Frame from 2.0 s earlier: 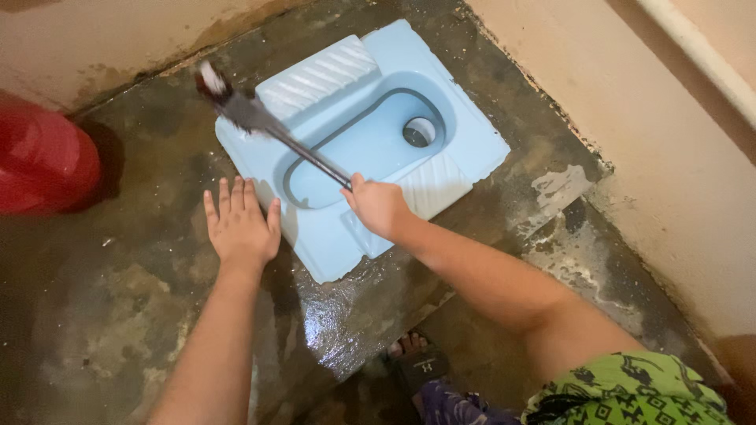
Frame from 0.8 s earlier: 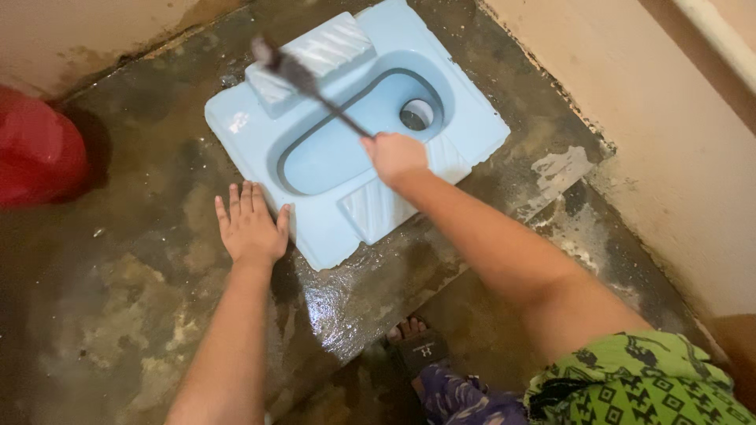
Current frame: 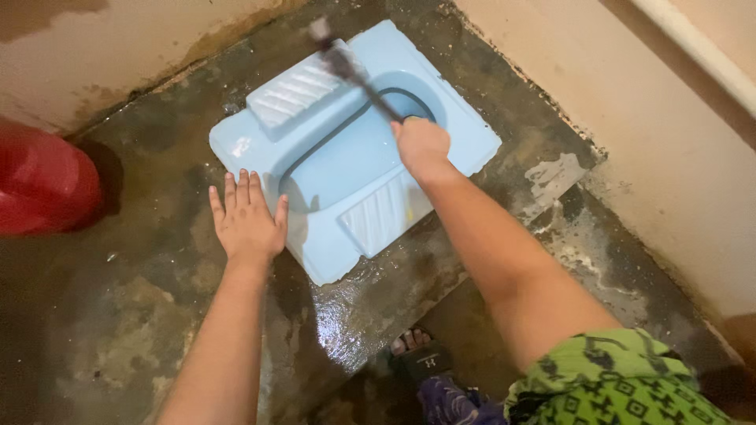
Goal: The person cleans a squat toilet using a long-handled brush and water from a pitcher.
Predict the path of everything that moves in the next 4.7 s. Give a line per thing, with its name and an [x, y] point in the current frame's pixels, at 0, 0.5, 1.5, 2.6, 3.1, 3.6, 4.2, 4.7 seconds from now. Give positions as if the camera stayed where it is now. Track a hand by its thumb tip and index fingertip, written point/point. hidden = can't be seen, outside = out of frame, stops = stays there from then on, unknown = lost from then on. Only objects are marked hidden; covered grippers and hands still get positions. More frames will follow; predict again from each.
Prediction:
dark long-handled toilet brush: [369, 90] [282, 61] outside outside outside [285, 48] [353, 75] [328, 99]
left hand: [281, 197]/[249, 173] [280, 169]/[237, 135] [183, 35]/outside [156, 53]/outside [147, 107]/[74, 59] [241, 124]/[205, 89] [247, 139]/[216, 105] [248, 141]/[216, 107]
right hand: [388, 124]/[403, 138] [325, 81]/[327, 81] outside/[270, 6] [193, 25]/[233, 0] [174, 72]/[189, 61] [310, 96]/[328, 97] [376, 117]/[382, 120] [365, 134]/[370, 134]

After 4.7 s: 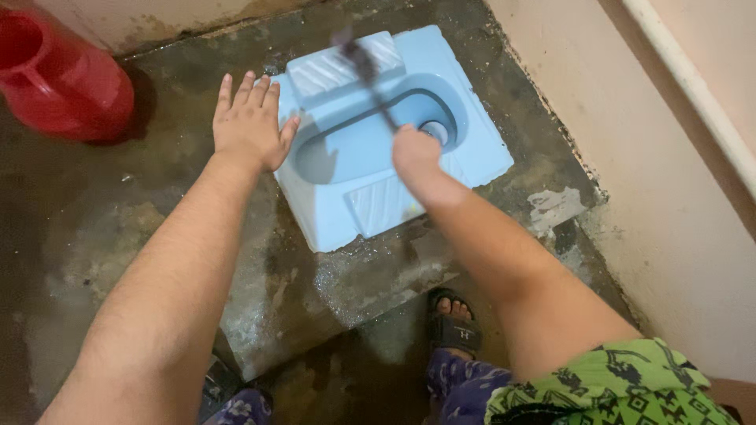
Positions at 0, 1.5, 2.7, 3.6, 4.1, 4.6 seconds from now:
dark long-handled toilet brush: [377, 98] [382, 95] [362, 116] [338, 127] [365, 118] [417, 104]
right hand: [403, 140]/[407, 141] [395, 122]/[401, 129] [392, 146]/[401, 149] [371, 155]/[384, 161] [387, 147]/[400, 153] [417, 137]/[423, 147]

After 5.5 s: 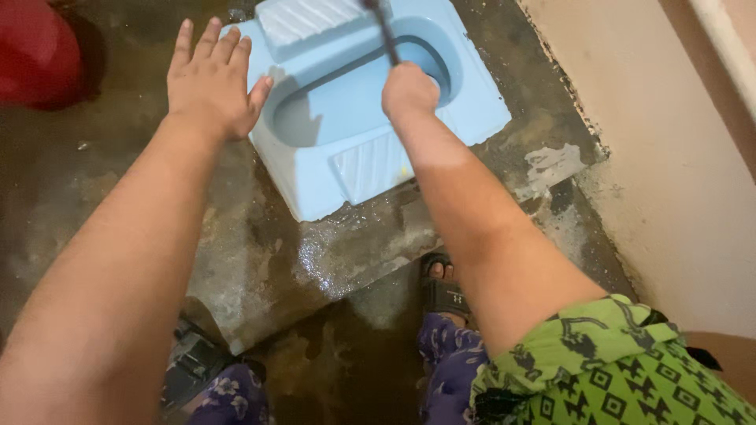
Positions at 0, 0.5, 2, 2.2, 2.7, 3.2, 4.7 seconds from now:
dark long-handled toilet brush: [386, 33] [399, 18] [368, 18] [375, 51] [320, 28] [341, 50] [303, 70]
left hand: [265, 80]/[242, 33] [266, 81]/[242, 34] [264, 76]/[237, 30] [263, 73]/[236, 28] [259, 67]/[238, 23] [260, 70]/[239, 25] [248, 76]/[223, 33]
right hand: [392, 78]/[398, 79] [402, 69]/[405, 77] [400, 85]/[390, 43] [432, 113]/[406, 70] [367, 76]/[362, 67] [398, 94]/[388, 79] [358, 105]/[353, 97]

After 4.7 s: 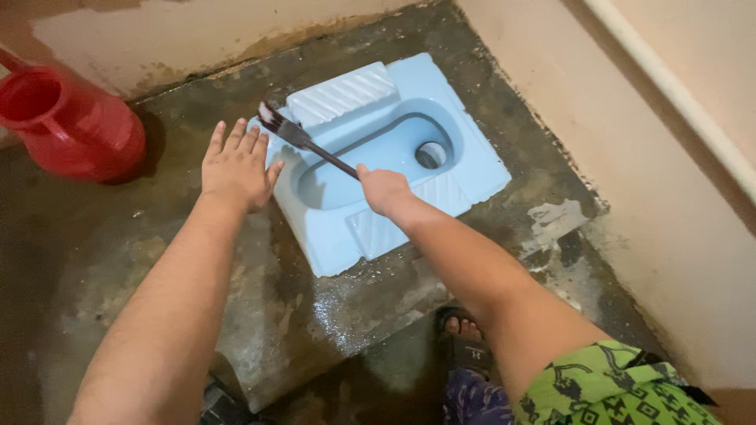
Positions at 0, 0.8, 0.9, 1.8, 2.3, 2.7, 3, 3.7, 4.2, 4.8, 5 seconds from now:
dark long-handled toilet brush: [324, 155] [333, 126] [366, 123] [410, 114] [413, 109] [330, 150] [422, 119] [396, 119] [389, 110] [372, 119] [409, 122]
left hand: [279, 163]/[262, 131] [278, 164]/[260, 134] [276, 164]/[259, 134] [284, 163]/[265, 132] [284, 168]/[268, 134] [286, 170]/[270, 137] [284, 171]/[267, 139] [290, 175]/[275, 143] [287, 177]/[273, 145] [289, 181]/[275, 151] [291, 181]/[276, 151]
right hand: [370, 181]/[366, 174] [377, 162]/[377, 160] [406, 154]/[407, 155] [416, 146]/[422, 156] [420, 142]/[428, 152] [364, 180]/[378, 182] [432, 151]/[439, 162] [414, 150]/[413, 153] [400, 135]/[409, 142] [385, 141]/[395, 145] [414, 146]/[419, 153]

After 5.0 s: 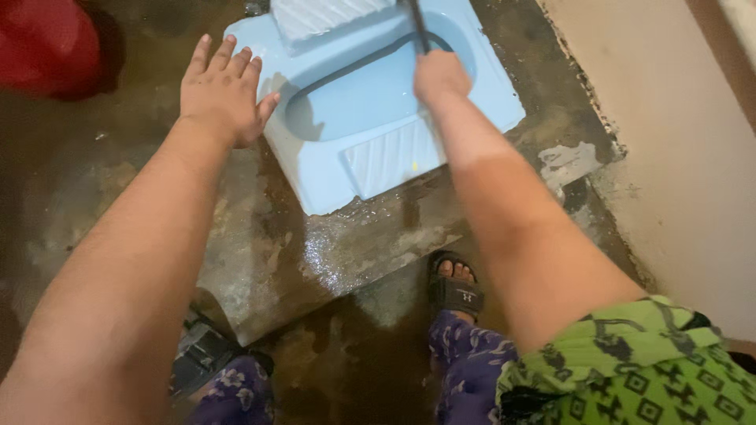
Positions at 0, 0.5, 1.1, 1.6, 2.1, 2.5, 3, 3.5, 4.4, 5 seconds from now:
dark long-handled toilet brush: [419, 26] [386, 12] [324, 43] [330, 51] [379, 33] [337, 47] [333, 41] [398, 25] [342, 31] [315, 39]
left hand: [274, 95]/[255, 55] [275, 91]/[257, 50] [276, 94]/[257, 55] [272, 95]/[251, 55] [271, 95]/[250, 55] [271, 94]/[252, 55] [265, 93]/[245, 52] [275, 94]/[257, 56] [294, 93]/[277, 54] [289, 91]/[271, 51]
right hand: [423, 59]/[427, 68] [401, 49]/[410, 58] [353, 79]/[365, 85] [358, 96]/[370, 102] [399, 78]/[405, 88] [376, 84]/[391, 90] [357, 85]/[364, 90] [416, 67]/[419, 76] [363, 71]/[374, 79] [347, 77]/[361, 82]

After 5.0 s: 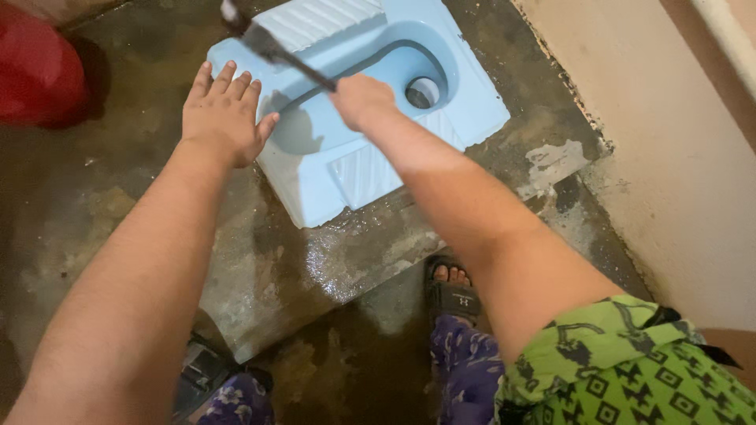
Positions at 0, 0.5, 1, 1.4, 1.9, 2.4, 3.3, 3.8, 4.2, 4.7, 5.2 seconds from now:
dark long-handled toilet brush: [298, 64] [440, 30] [439, 31] [434, 29] [424, 47] [423, 48] [442, 42] [424, 22] [434, 39] [413, 23] [430, 32]
right hand: [331, 98]/[345, 101] [452, 67]/[455, 54] [452, 71]/[457, 67] [451, 49]/[450, 70] [426, 72]/[433, 82] [417, 63]/[428, 76] [460, 69]/[475, 69] [432, 37]/[448, 34] [456, 71]/[474, 69] [427, 46]/[442, 44] [453, 62]/[469, 62]

